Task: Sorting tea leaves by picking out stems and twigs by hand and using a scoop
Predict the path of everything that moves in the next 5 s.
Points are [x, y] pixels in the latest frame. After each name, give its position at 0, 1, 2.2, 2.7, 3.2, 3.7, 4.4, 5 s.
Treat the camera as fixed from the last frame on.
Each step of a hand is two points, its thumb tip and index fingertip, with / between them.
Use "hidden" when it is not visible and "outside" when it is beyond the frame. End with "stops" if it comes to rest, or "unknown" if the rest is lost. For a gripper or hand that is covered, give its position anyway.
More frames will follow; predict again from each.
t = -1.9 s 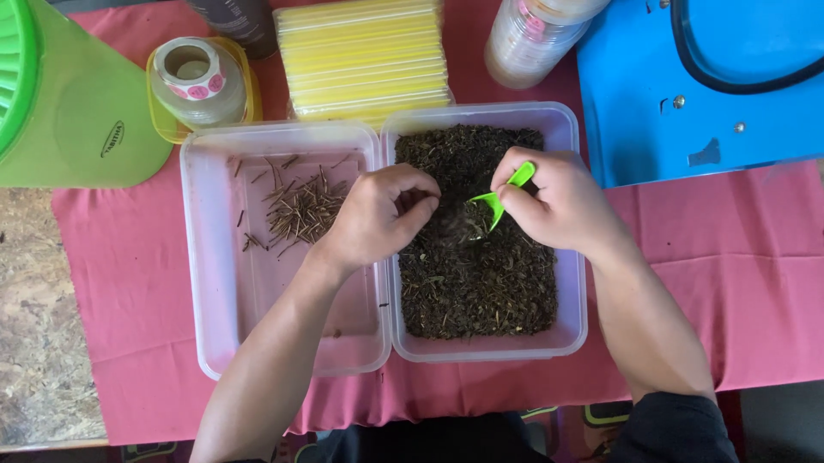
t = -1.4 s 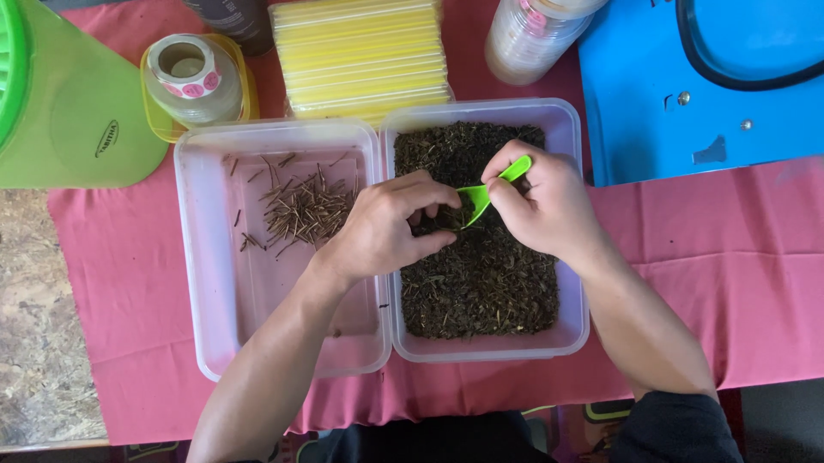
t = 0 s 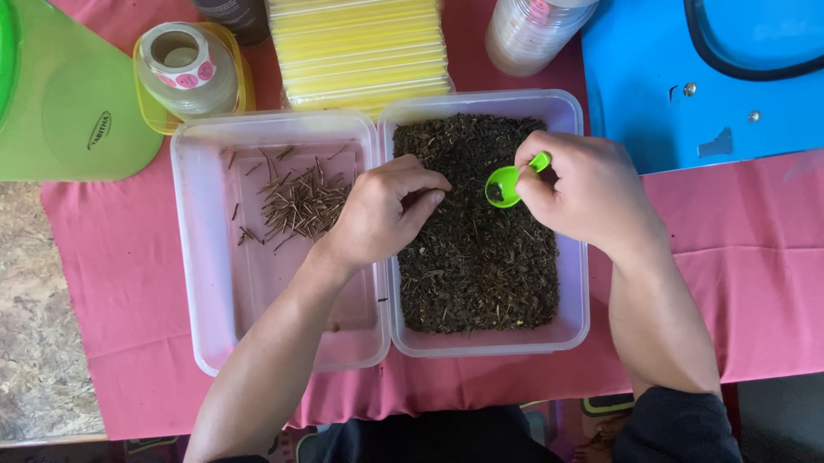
green plastic scoop: [514, 180] [531, 182] [549, 222] [538, 202] [521, 174] [512, 223] [530, 209] [522, 196]
right hand: [531, 158]/[531, 177] [549, 176]/[551, 184] [537, 227]/[543, 237] [547, 201]/[538, 204] [539, 176]/[540, 188] [519, 201]/[529, 213] [548, 194]/[545, 201] [541, 182]/[542, 188]

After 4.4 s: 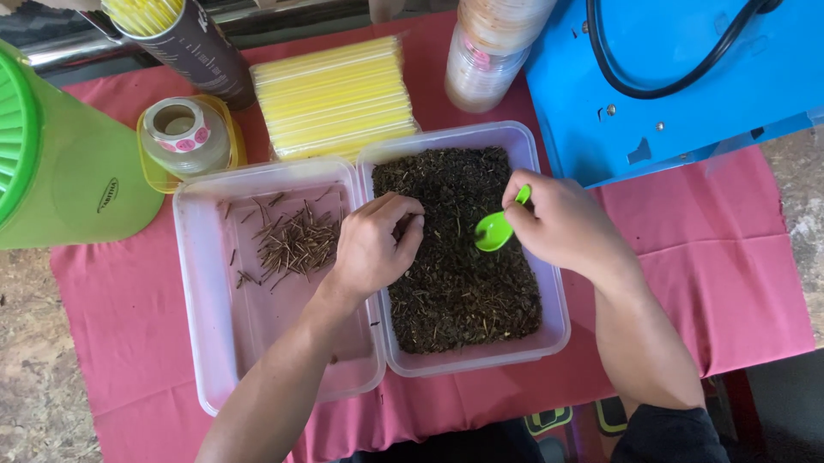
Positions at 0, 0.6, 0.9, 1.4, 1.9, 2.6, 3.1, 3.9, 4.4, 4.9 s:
green plastic scoop: [500, 224] [491, 213] [484, 212] [468, 210] [481, 199] [480, 203] [495, 202] [454, 189] [457, 200] [473, 190]
thin brown tea stem: hidden hidden [449, 227] [428, 232] [425, 218] [412, 214] [417, 198] [417, 203] hidden hidden
left hand: [416, 215]/[422, 212] [418, 218]/[422, 215] [419, 217]/[423, 214] [426, 216]/[417, 223] [417, 207]/[413, 215] [399, 204]/[400, 225] [406, 195]/[405, 207] [403, 196]/[404, 209] [411, 199]/[410, 204] [418, 205]/[417, 203]
right hand: [513, 208]/[512, 215] [506, 199]/[507, 204] [500, 201]/[493, 206] [483, 199]/[472, 201] [494, 190]/[485, 194] [494, 195]/[493, 205] [510, 191]/[505, 201] [465, 187]/[457, 186] [467, 194]/[459, 192] [488, 181]/[477, 182]

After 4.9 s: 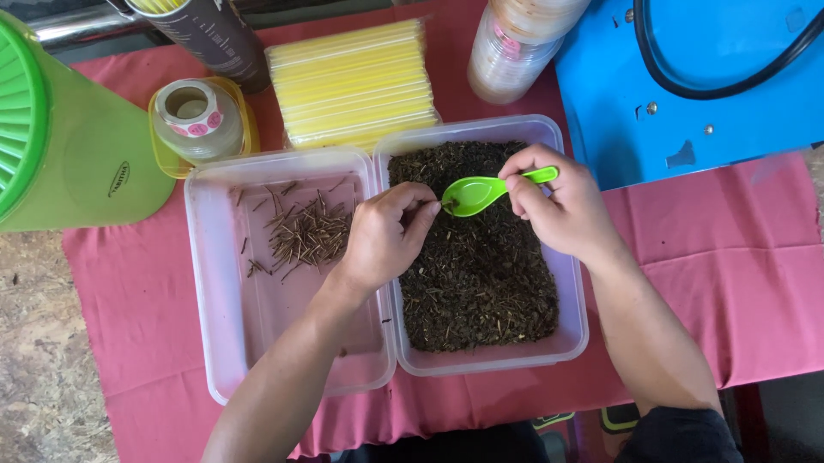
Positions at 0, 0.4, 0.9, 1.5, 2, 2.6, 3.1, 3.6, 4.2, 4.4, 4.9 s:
green plastic scoop: [494, 188] [494, 184] [489, 191] [490, 195] [497, 188] [503, 197] [488, 209] [503, 192] [513, 201] [504, 210] [499, 204]
left hand: [436, 200]/[435, 199] [435, 197]/[429, 202] [443, 207]/[425, 218] [441, 207]/[431, 218] [433, 200]/[431, 208] [408, 203]/[410, 203] [295, 247]/[297, 252] [389, 223]/[380, 229] [433, 202]/[432, 205] [432, 202]/[431, 205] [436, 205]/[438, 208]
right hand: [511, 179]/[499, 179] [513, 177]/[503, 177] [507, 183]/[498, 184] [506, 186]/[497, 187] [514, 180]/[506, 178] [523, 188]/[513, 185] [505, 203]/[497, 203] [517, 201]/[503, 189] [521, 184]/[527, 198] [512, 190]/[509, 205] [512, 182]/[500, 195]

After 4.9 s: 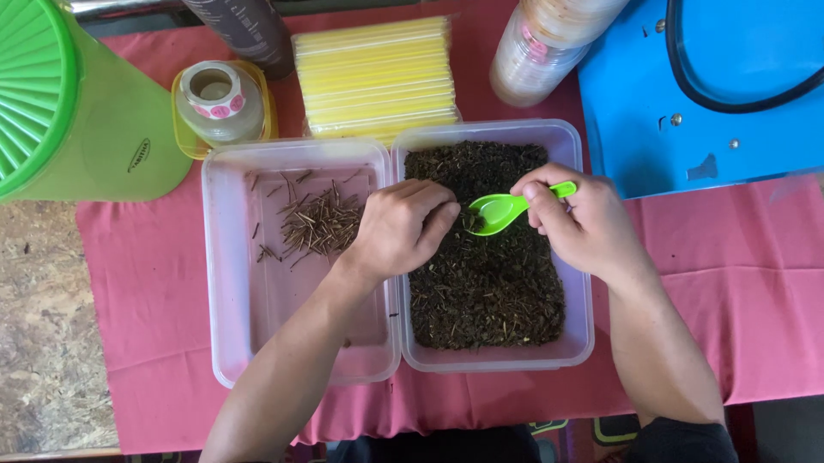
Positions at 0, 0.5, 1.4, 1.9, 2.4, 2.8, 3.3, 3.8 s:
green plastic scoop: [515, 206] [510, 207] [498, 219] [489, 220] [510, 206] [506, 212] [520, 200] [539, 201]
left hand: [453, 203]/[453, 206] [456, 208]/[454, 210] [437, 229]/[449, 208] [440, 232]/[447, 210] [450, 215]/[454, 209] [455, 215]/[451, 216] [447, 204]/[452, 201] [439, 200]/[445, 199]
right hand: [530, 185]/[517, 196] [525, 192]/[511, 202] [513, 200]/[508, 216] [503, 203]/[497, 217] [527, 180]/[517, 200] [522, 189]/[512, 208] [533, 193]/[529, 200] [551, 178]/[558, 200]

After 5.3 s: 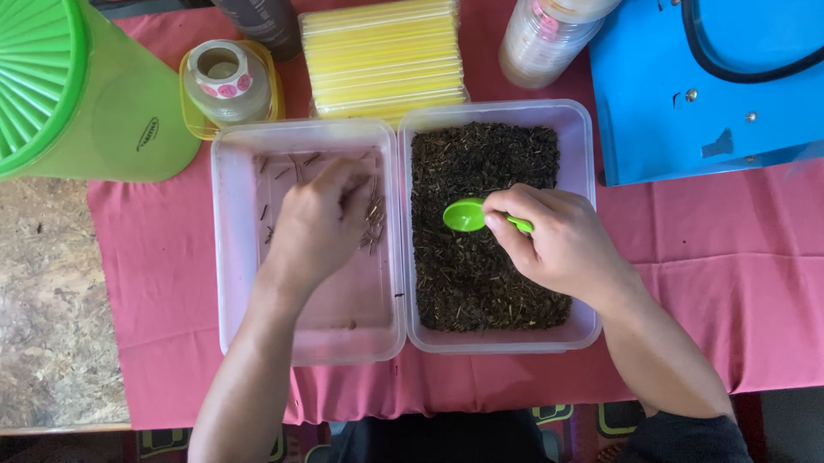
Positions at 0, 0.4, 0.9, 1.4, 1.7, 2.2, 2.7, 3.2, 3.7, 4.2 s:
green plastic scoop: [480, 215] [482, 217] [514, 215] [543, 211] [526, 190] [548, 203] [526, 186] [546, 193] [515, 204] [533, 187]
left hand: [363, 188]/[369, 176] [348, 191]/[343, 177] [446, 183]/[440, 186] stops
right hand: [491, 212]/[483, 213] [490, 215]/[484, 220] [520, 190]/[529, 209] [550, 182]/[553, 204] [529, 168]/[534, 179] [552, 176]/[552, 196] [536, 170]/[538, 185] [558, 166]/[572, 194] [524, 178]/[545, 205] [549, 156]/[550, 183]

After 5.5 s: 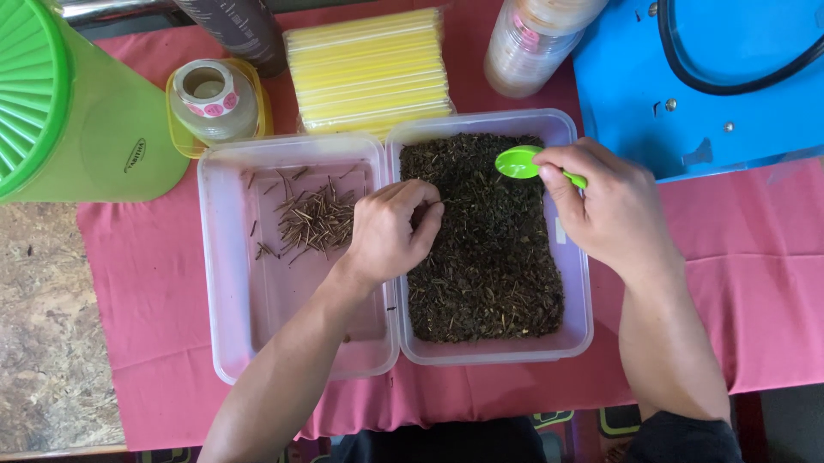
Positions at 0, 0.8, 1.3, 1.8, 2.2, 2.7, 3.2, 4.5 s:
green plastic scoop: [533, 163] [522, 190] [518, 160] [517, 180] [514, 191] [523, 190] [506, 201] [504, 199]
left hand: [438, 206]/[436, 207] [429, 195]/[435, 194] [429, 197]/[433, 199] [432, 197]/[435, 197] [433, 197]/[436, 198] [430, 195]/[433, 197] [435, 197]/[438, 195] [441, 203]/[454, 205]
right hand: [542, 163]/[536, 163] [535, 178]/[525, 182] [529, 158]/[520, 157] [528, 173]/[518, 174] [515, 179]/[516, 194] [528, 179]/[530, 187] [517, 201]/[508, 208] [517, 176]/[507, 193]

